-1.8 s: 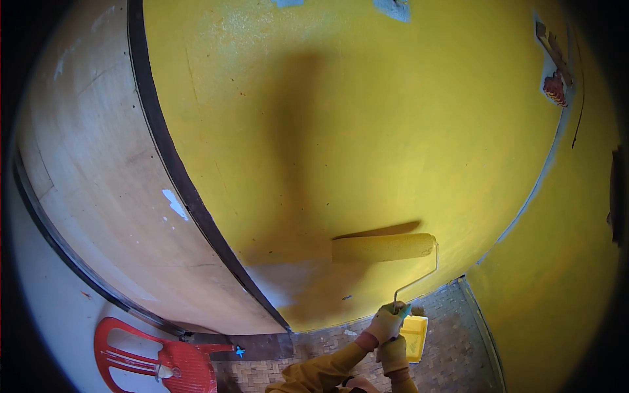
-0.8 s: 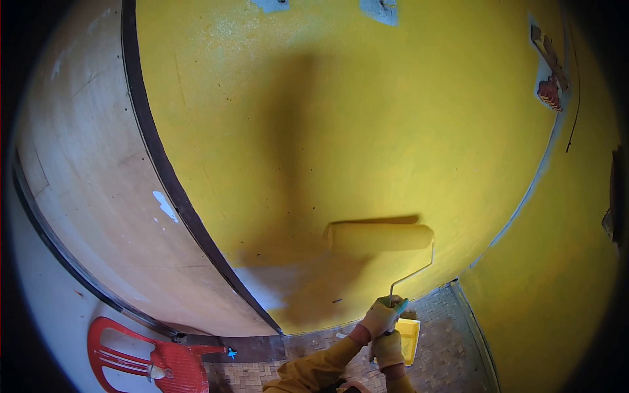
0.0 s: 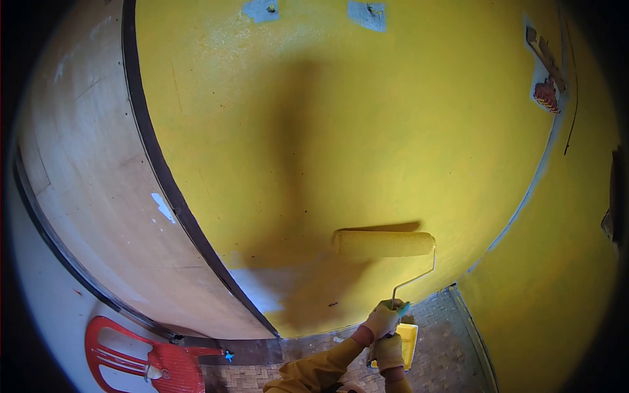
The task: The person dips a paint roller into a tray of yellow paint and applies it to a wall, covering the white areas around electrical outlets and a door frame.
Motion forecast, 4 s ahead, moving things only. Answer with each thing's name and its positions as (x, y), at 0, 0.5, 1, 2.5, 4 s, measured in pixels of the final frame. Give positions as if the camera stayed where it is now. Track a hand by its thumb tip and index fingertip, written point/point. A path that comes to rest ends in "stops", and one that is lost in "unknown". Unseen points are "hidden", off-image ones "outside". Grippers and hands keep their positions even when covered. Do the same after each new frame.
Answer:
yellow paint roller: (385, 244) (385, 235) (339, 225) (300, 188) (299, 261)
left hand: (409, 304)/(407, 314) (403, 306)/(401, 314) (369, 300)/(368, 295) (255, 373)/(256, 369) (332, 311)/(332, 321)
right hand: (371, 341)/(374, 337) (364, 324)/(368, 322) (349, 316)/(349, 322) (320, 306)/(322, 312) (316, 339)/(317, 335)

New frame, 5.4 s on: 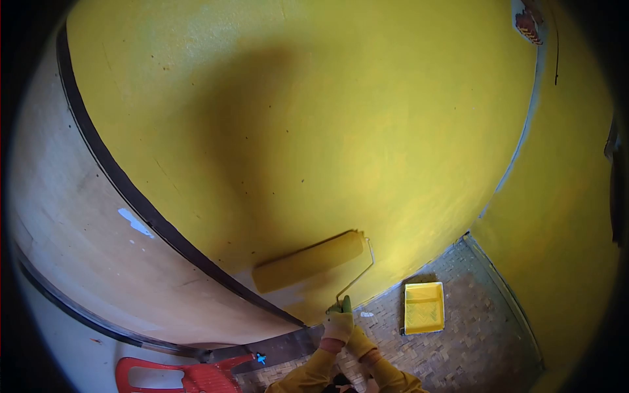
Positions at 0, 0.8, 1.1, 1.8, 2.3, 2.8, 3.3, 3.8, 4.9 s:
yellow paint roller: (310, 261) (321, 245) (327, 251) (304, 205) (336, 285) (328, 272) (331, 279) (318, 262) (312, 294)
left hand: (349, 307)/(347, 301) (369, 293)/(367, 278) (374, 288)/(372, 297) (370, 262)/(367, 252) (369, 315)/(370, 323) (361, 303)/(360, 308) (358, 308)/(357, 300) (349, 323)/(351, 315) (354, 334)/(337, 325)
right hand: (335, 333)/(336, 326) (359, 323)/(358, 316) (362, 328)/(360, 323) (358, 297)/(356, 289) (361, 345)/(362, 341) (350, 328)/(348, 320) (354, 328)/(356, 320) (347, 316)/(349, 310) (340, 331)/(342, 327)

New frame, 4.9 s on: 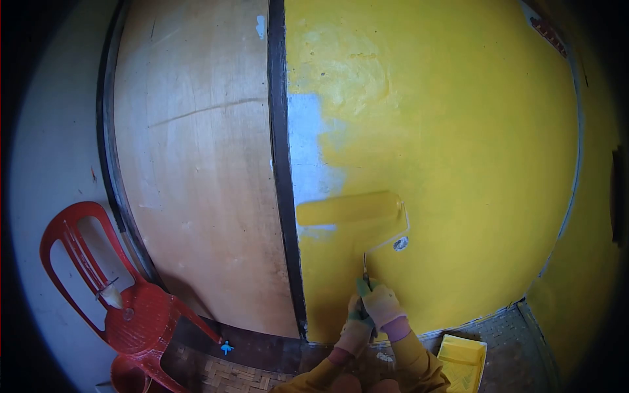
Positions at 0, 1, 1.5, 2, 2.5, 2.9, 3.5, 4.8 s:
yellow paint roller: (349, 209) (323, 85) (323, 70) (330, 40) (333, 55) (329, 123) (328, 65) (352, 101)
left hand: (376, 312)/(357, 296) (356, 205)/(353, 212) (346, 180)/(343, 193) (346, 148)/(343, 150) (353, 167)/(348, 171) (353, 237)/(347, 239) (356, 182)/(352, 189) (380, 228)/(375, 229)
right hand: (361, 287)/(366, 291) (327, 155)/(333, 153) (327, 135)/(332, 138) (332, 103)/(334, 101) (335, 128)/(336, 122) (335, 187)/(337, 184) (342, 137)/(343, 132) (370, 151)/(364, 174)

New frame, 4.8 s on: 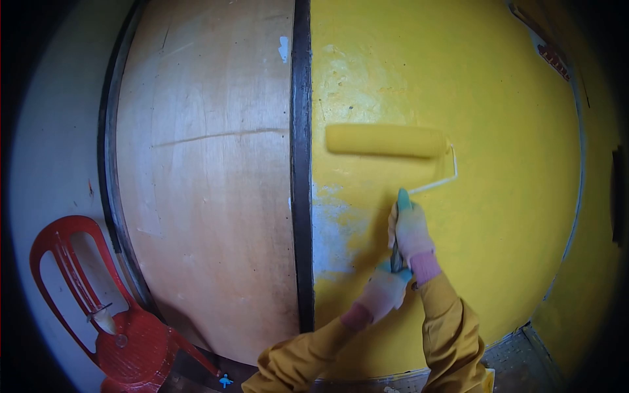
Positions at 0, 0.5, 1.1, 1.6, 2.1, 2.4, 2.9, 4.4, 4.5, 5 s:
yellow paint roller: (387, 140) (390, 114) (374, 134) (366, 220) (364, 212) (360, 173) (354, 254) (338, 241) (339, 272) (338, 270)
left hand: (412, 274)/(407, 276) (424, 252)/(420, 257) (411, 256)/(407, 261) (391, 325)/(389, 328) (388, 323)/(386, 329) (386, 301)/(383, 307) (377, 353)/(374, 357) (357, 351)/(352, 351) (352, 368)/(349, 367) (347, 368)/(346, 365)
right hand: (404, 195)/(397, 219) (404, 171)/(403, 186) (390, 189)/(388, 192) (374, 276)/(380, 274) (372, 263)/(374, 276) (374, 230)/(370, 252) (363, 298)/(359, 313) (342, 287)/(345, 301) (344, 305)/(346, 320) (344, 303)/(345, 319)

